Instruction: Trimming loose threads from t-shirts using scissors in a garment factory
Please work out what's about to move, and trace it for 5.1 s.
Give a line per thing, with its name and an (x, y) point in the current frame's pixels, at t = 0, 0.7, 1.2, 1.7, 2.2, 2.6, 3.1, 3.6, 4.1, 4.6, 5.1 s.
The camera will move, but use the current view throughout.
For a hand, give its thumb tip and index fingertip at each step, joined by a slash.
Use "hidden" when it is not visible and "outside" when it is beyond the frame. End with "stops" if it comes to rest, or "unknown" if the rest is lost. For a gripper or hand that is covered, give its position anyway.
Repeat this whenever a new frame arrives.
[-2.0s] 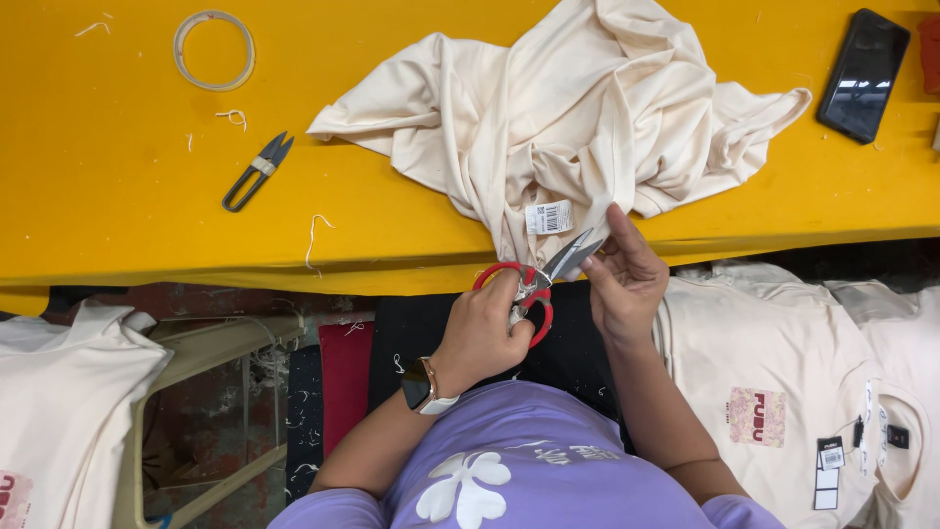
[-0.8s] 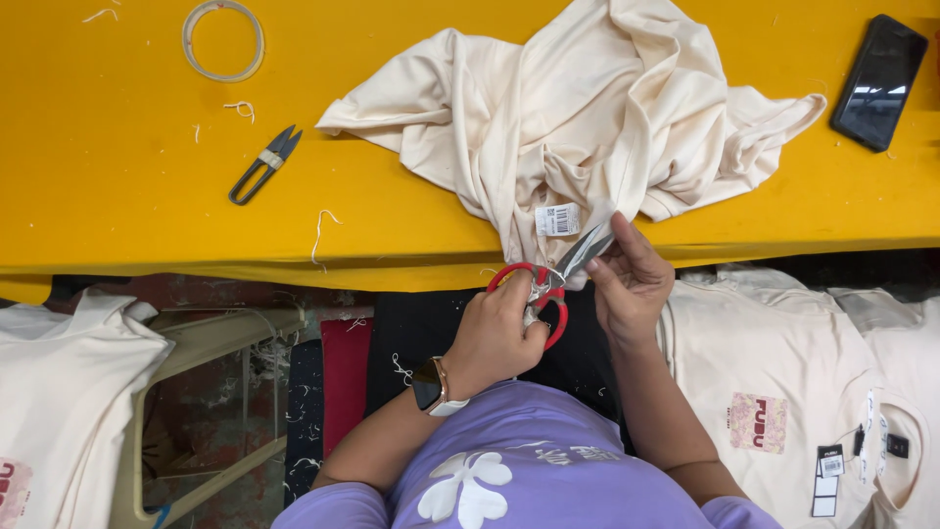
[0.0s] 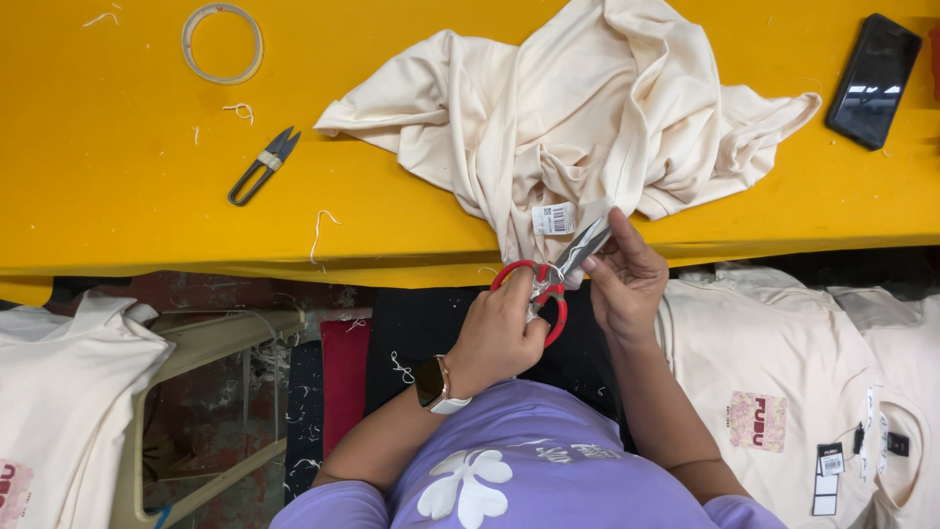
red-handled scissors: (552, 278) (551, 280) (525, 245) (503, 266) (526, 287) (536, 286) (539, 287) (536, 292) (546, 288) stops
left hand: (533, 320)/(536, 290) (530, 321)/(535, 296) (543, 277)/(532, 249) (535, 295)/(520, 272) (504, 324)/(510, 297) (514, 324)/(521, 297) (518, 328)/(525, 297) (512, 330)/(522, 304) (522, 329)/(530, 305) (532, 329)/(537, 294) (532, 331)/(536, 299)
right hand: (583, 260)/(619, 214) (581, 261)/(618, 214) (567, 285)/(584, 235) (581, 267)/(605, 205) (578, 264)/(620, 213) (578, 265)/(622, 215) (585, 268)/(620, 224) (590, 264)/(612, 230) (588, 268)/(615, 229) (587, 269)/(619, 222) (591, 265)/(622, 224)

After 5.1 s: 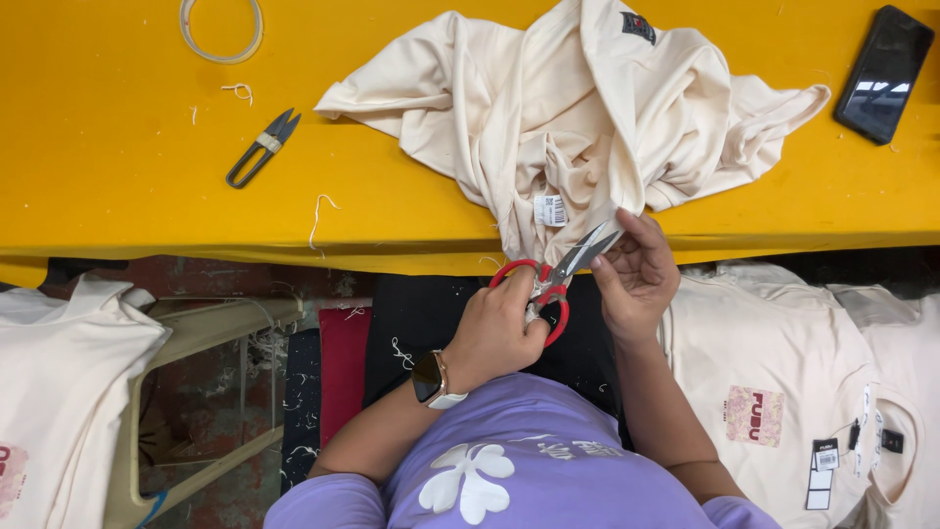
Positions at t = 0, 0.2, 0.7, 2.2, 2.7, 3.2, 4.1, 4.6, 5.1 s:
red-handled scissors: (552, 278) (558, 277) (561, 277) (510, 278) (472, 272) (474, 274) (516, 304) (523, 314) (547, 317)
crumpled cream t-shirt: (579, 112) (580, 110) (579, 112) (571, 133) (568, 131) (570, 132) (575, 138) stops
left hand: (533, 320)/(538, 288) (534, 318)/(541, 286) (540, 319)/(545, 286) (529, 308)/(519, 283) (497, 304)/(488, 284) (498, 304)/(490, 285) (517, 336)/(518, 306) (526, 342)/(522, 314) (530, 352)/(533, 326)
right hand: (594, 254)/(627, 213) (593, 257)/(628, 213) (596, 260)/(635, 214) (672, 139)/(676, 102) (711, 144)/(745, 87) (660, 177)/(708, 117) (575, 285)/(584, 281) (598, 291)/(598, 271) (608, 293)/(632, 251)

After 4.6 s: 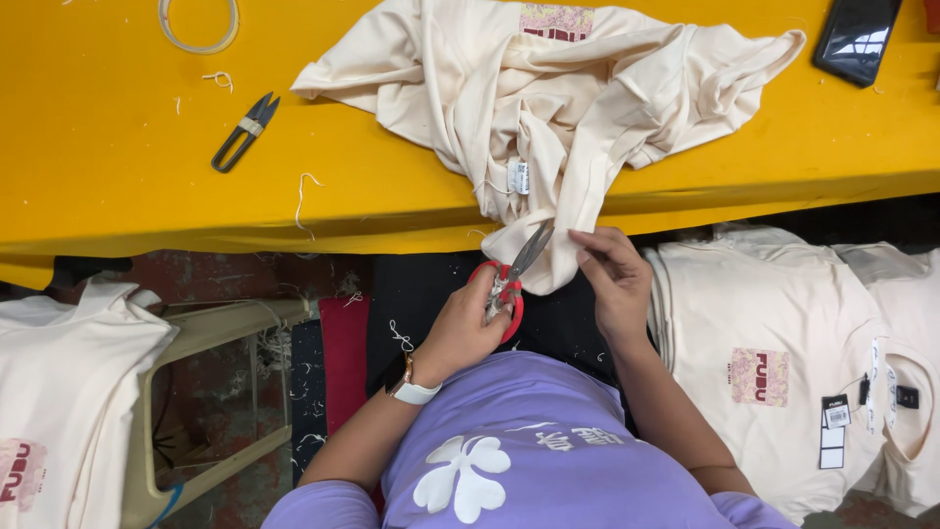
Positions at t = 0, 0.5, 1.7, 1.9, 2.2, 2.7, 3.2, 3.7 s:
red-handled scissors: (508, 281) (531, 282) (529, 276) (533, 275) (534, 274) (542, 269) stops
left hand: (512, 309)/(507, 281) (517, 317)/(518, 291) (510, 311)/(514, 286) (514, 309)/(520, 283) (513, 309)/(520, 287) (521, 303)/(527, 282) (527, 303)/(531, 276) (527, 302)/(530, 274)
right hand: (579, 251)/(576, 231) (588, 251)/(608, 208) (578, 255)/(611, 208) (576, 254)/(611, 207) (580, 251)/(616, 207) stops

